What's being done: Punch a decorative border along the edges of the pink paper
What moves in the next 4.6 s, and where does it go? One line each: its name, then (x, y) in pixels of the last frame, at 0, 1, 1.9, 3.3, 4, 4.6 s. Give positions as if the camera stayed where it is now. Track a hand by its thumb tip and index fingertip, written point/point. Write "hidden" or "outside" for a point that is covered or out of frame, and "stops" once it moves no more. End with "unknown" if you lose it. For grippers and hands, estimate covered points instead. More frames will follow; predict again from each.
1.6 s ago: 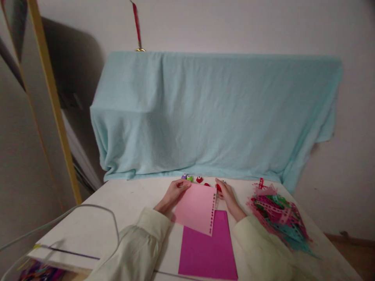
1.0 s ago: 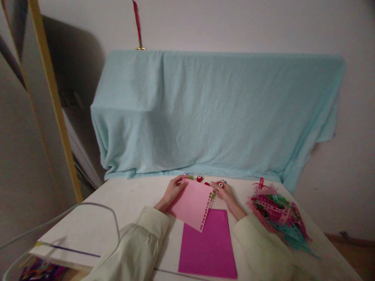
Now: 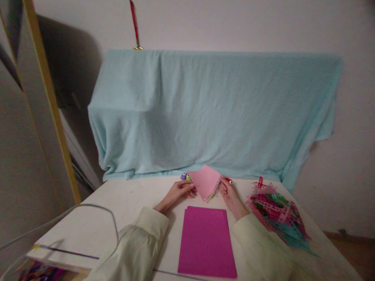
light pink paper sheet with punched edge: (205, 181) (204, 183) (197, 172) (192, 171) stops
red one-eyed craft punch: (228, 181) (224, 183) (223, 183) (212, 185) stops
left hand: (193, 185)/(196, 185) (193, 184)/(195, 180) (190, 182)/(191, 183) (187, 180)/(185, 190) stops
right hand: (221, 178)/(225, 183) (217, 183)/(221, 188) (216, 182)/(219, 185) (207, 189)/(207, 186) stops

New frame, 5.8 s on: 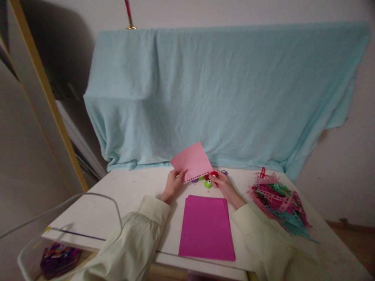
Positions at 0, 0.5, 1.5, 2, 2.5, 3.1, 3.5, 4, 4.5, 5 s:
light pink paper sheet with punched edge: (192, 162) (192, 162) (195, 165) (196, 166) (196, 166) (196, 167) (197, 169) (196, 167) (195, 167) (193, 164)
left hand: (187, 170)/(184, 179) (186, 170)/(183, 179) (189, 171)/(186, 179) (190, 171)/(187, 179) (189, 171)/(188, 179) (189, 171)/(189, 179) (190, 171)/(188, 180) (190, 172)/(188, 180) (190, 171)/(191, 175) (188, 171)/(189, 172)

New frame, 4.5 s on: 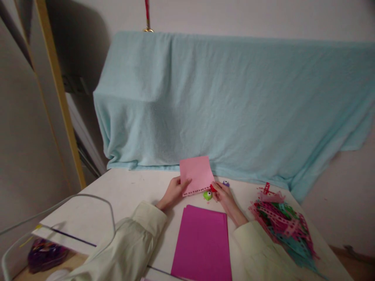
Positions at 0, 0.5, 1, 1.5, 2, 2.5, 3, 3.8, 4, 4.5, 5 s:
light pink paper sheet with punched edge: (196, 175) (195, 172) (192, 170) (193, 170) (193, 170) (193, 170) (193, 170) (191, 174) (192, 173) (205, 173) (196, 180)
red one-eyed craft punch: (213, 188) (214, 187) (217, 184) (220, 191) (220, 192) (220, 192) (220, 191) (221, 190) (221, 190) (217, 192) (215, 194)
right hand: (213, 183)/(211, 187) (215, 183)/(212, 185) (219, 180)/(217, 181) (216, 185)/(214, 182) (215, 185)/(214, 186) (215, 184)/(215, 186) (216, 184)/(216, 182) (214, 185)/(213, 187) (212, 187)/(211, 189) (207, 193)/(207, 194) (206, 197)/(206, 197)

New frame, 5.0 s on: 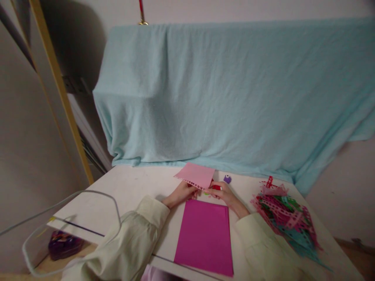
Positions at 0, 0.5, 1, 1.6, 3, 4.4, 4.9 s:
left hand: (202, 185)/(199, 193) (203, 192)/(199, 200) (202, 192)/(199, 200) (204, 192)/(199, 201) (205, 192)/(202, 203) (203, 190)/(201, 199) (200, 185)/(200, 187)

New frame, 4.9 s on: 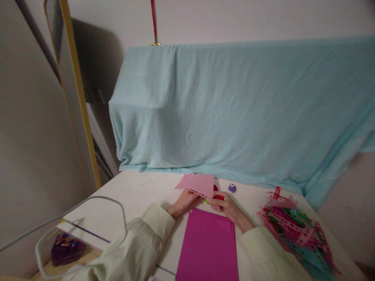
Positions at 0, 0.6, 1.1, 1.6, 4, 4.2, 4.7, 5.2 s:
light pink paper sheet with punched edge: (197, 184) (198, 183) (199, 183) (199, 183) (195, 175) (195, 174) (194, 174) (192, 172)
red one-eyed craft punch: (220, 197) (219, 197) (220, 197) (220, 197) (219, 196) (219, 197) (220, 196) (228, 191)
left hand: (205, 193)/(204, 195) (205, 195)/(204, 193) (206, 203)/(206, 201) (207, 204)/(207, 201) (198, 183)/(204, 190) (198, 183)/(202, 194) (196, 183)/(199, 195) (194, 181)/(196, 195)
right hand: (212, 201)/(211, 202) (211, 199)/(212, 201) (211, 199)/(212, 201) (211, 199)/(213, 201) (210, 201)/(211, 201) (210, 201)/(211, 200) (211, 198)/(212, 198) (219, 189)/(219, 191)

